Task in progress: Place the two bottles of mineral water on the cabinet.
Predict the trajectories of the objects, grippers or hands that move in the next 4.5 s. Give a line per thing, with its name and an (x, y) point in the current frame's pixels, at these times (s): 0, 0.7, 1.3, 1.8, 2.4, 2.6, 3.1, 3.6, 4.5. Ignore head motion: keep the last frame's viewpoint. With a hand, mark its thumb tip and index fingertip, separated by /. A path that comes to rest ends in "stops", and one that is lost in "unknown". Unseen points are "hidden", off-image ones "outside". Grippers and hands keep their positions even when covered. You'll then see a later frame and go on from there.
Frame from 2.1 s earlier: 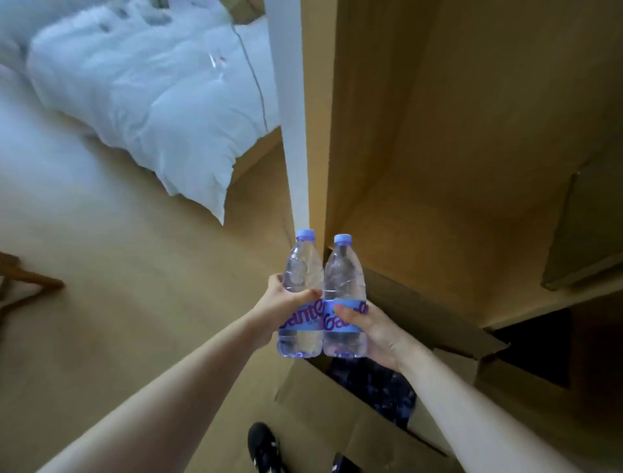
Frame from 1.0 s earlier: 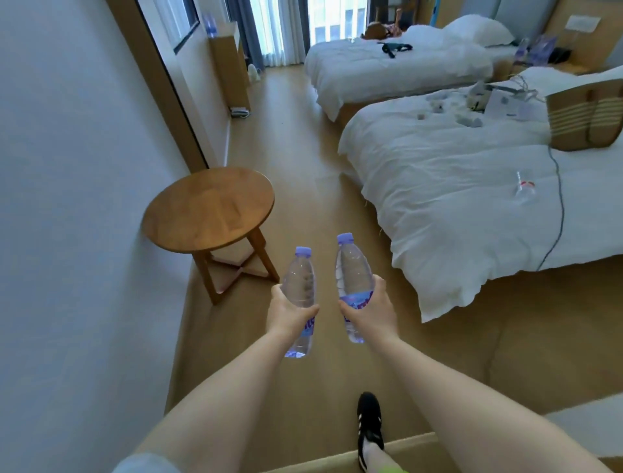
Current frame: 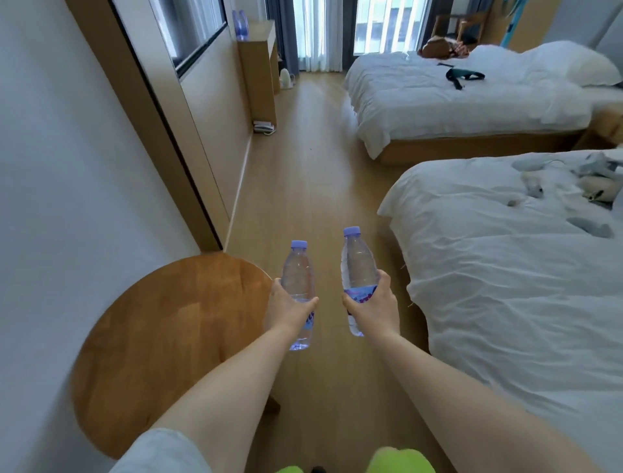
clear water bottle with purple cap: (298, 295) (315, 156) (286, 107) (297, 76) (295, 53) (299, 42) (300, 27) (285, 21) (258, 20)
clear water bottle with purple cap: (359, 282) (343, 148) (314, 99) (312, 75) (311, 51) (314, 44) (314, 28) (295, 22) (264, 20)
left hand: (319, 295)/(289, 282) (326, 158)/(306, 153) (295, 109)/(279, 108) (304, 79)/(291, 78) (301, 54)/(290, 55) (304, 44)/(295, 44) (304, 29)/(295, 28) (289, 23)/(281, 23) (261, 20)/(252, 23)
right hand: (340, 292)/(372, 269) (336, 155)/(349, 141) (309, 104)/(320, 96) (308, 77)/(316, 72) (307, 53)/(314, 50) (309, 45)/(317, 43) (310, 30)/(316, 27) (292, 22)/(297, 21) (264, 20)/(264, 20)

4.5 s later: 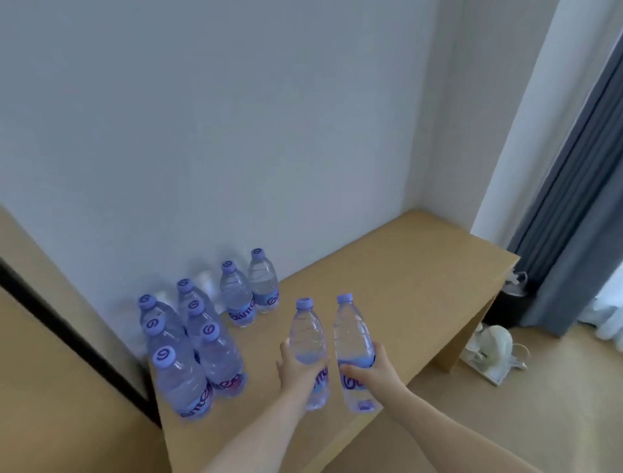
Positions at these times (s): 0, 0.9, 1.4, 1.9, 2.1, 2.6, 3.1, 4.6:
clear water bottle with purple cap: (309, 354) (258, 312) (250, 303) (251, 305) (251, 305) (249, 312) (251, 313) hidden
clear water bottle with purple cap: (354, 354) (288, 307) (277, 296) (277, 297) (277, 297) (276, 302) (277, 302) hidden
left hand: (329, 356)/(294, 338) (276, 320)/(260, 305) (267, 312)/(255, 298) (269, 315)/(248, 298) (268, 317)/(248, 300) (266, 319)/(245, 318) (268, 363)/(269, 362) unknown
right hand: (341, 370)/(357, 351) (284, 328)/(287, 306) (279, 316)/(280, 303) (276, 314)/(278, 298) (277, 313)/(277, 297) (281, 318)/(282, 302) (295, 352)/(288, 353) unknown

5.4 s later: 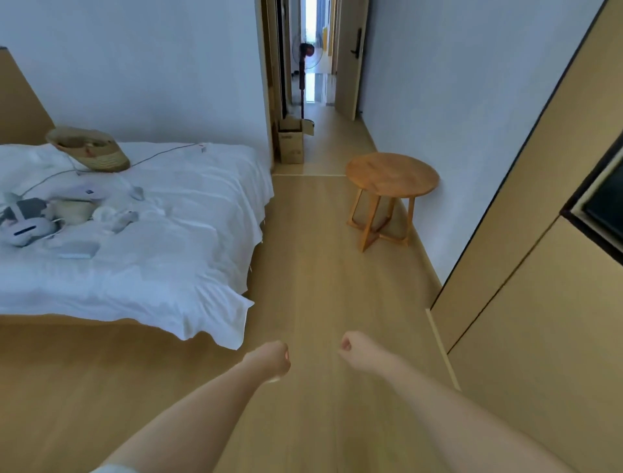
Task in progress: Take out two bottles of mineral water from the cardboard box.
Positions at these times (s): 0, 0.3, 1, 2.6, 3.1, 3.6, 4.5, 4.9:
left hand: (280, 356)/(283, 361) (295, 270)/(296, 277) (293, 173)/(293, 176) (306, 93)/(306, 96) unknown
right hand: (339, 350)/(344, 351) (334, 270)/(338, 274) (317, 171)/(320, 176) (318, 95)/(320, 99) unknown

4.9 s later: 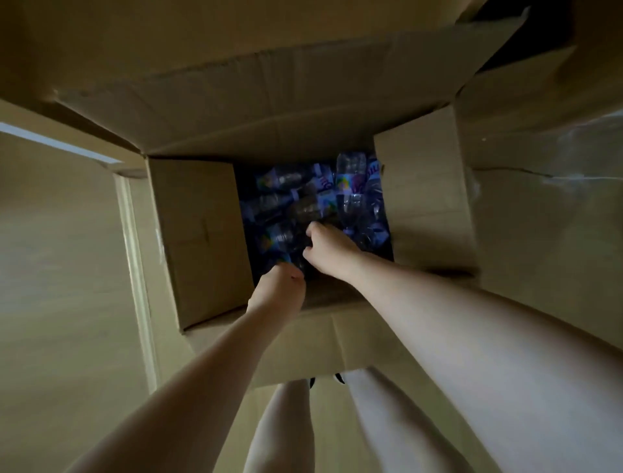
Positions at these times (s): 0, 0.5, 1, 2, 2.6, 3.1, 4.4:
water bottle with colorful label: (282, 237) (277, 239) (309, 224) (285, 221) (249, 213) (254, 226) hidden
clear water bottle with blue label: hidden (277, 266) hidden hidden (299, 260) (313, 260) hidden
left hand: (294, 273)/(304, 273) (296, 263)/(300, 260) (303, 250)/(313, 252) (308, 230)/(285, 209) (272, 215)/(252, 205) (276, 226)/(256, 214) unknown
right hand: (305, 246)/(308, 233) (284, 252)/(275, 223) (299, 224)/(318, 221) (300, 198)/(295, 190) (281, 273)/(280, 249) (303, 275)/(307, 255) unknown

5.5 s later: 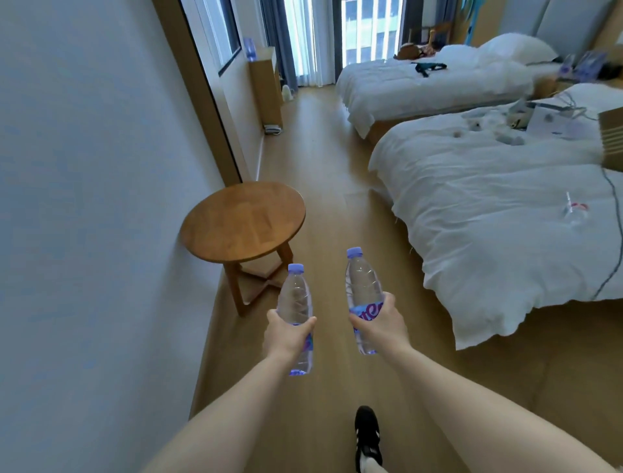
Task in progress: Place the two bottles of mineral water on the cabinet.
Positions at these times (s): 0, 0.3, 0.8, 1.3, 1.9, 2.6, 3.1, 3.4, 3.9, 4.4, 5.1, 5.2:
water bottle with colorful label: (296, 320) (304, 232) (306, 165) (320, 117) (326, 87) (311, 69) (313, 56) (306, 58) (298, 48) (293, 42) (281, 39) (279, 40)
clear water bottle with blue label: (364, 301) (358, 214) (341, 145) (344, 104) (346, 73) (326, 61) (325, 48) (317, 49) (309, 43) (303, 35) (289, 36) (286, 36)
left hand: (316, 315)/(286, 314) (319, 230)/(295, 235) (317, 166)/(301, 170) (328, 120)/(316, 122) (332, 90)/(321, 93) (316, 73)/(307, 74) (317, 60)/(309, 61) (310, 61)/(302, 63) (301, 51)/(295, 52) (296, 44)/(290, 46) (283, 40)/(279, 44) (281, 40)/(278, 44)
right hand: (348, 314)/(375, 294) (346, 230)/(366, 216) (333, 160)/(349, 150) (337, 117)/(349, 112) (340, 84)/(350, 80) (323, 70)/(331, 67) (322, 56)/(328, 55) (315, 57)/(319, 55) (307, 50)/(312, 49) (301, 41)/(304, 40) (286, 40)/(290, 42) (284, 41)/(287, 43)

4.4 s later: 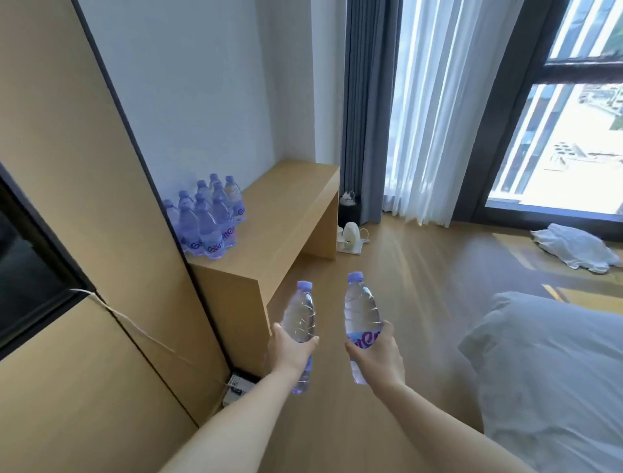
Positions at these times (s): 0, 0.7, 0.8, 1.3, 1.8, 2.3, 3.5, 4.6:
water bottle with colorful label: (299, 336) (312, 210) (310, 204) (272, 195) (250, 201) (245, 206) (242, 199) (244, 200)
clear water bottle with blue label: (362, 328) (341, 205) (336, 198) (296, 183) (268, 185) (259, 193) (253, 190) (254, 192)
left hand: (317, 332)/(286, 330) (321, 210)/(305, 215) (318, 203)/(305, 210) (275, 193)/(264, 200) (256, 202)/(242, 206) (254, 210)/(232, 212) (249, 208)/(237, 205) (259, 221)/(261, 219)
right hand: (346, 339)/(369, 326) (331, 213)/(345, 215) (326, 206)/(340, 209) (291, 195)/(291, 197) (269, 198)/(261, 200) (267, 206)/(251, 205) (259, 206)/(254, 206) (268, 209)/(268, 211)

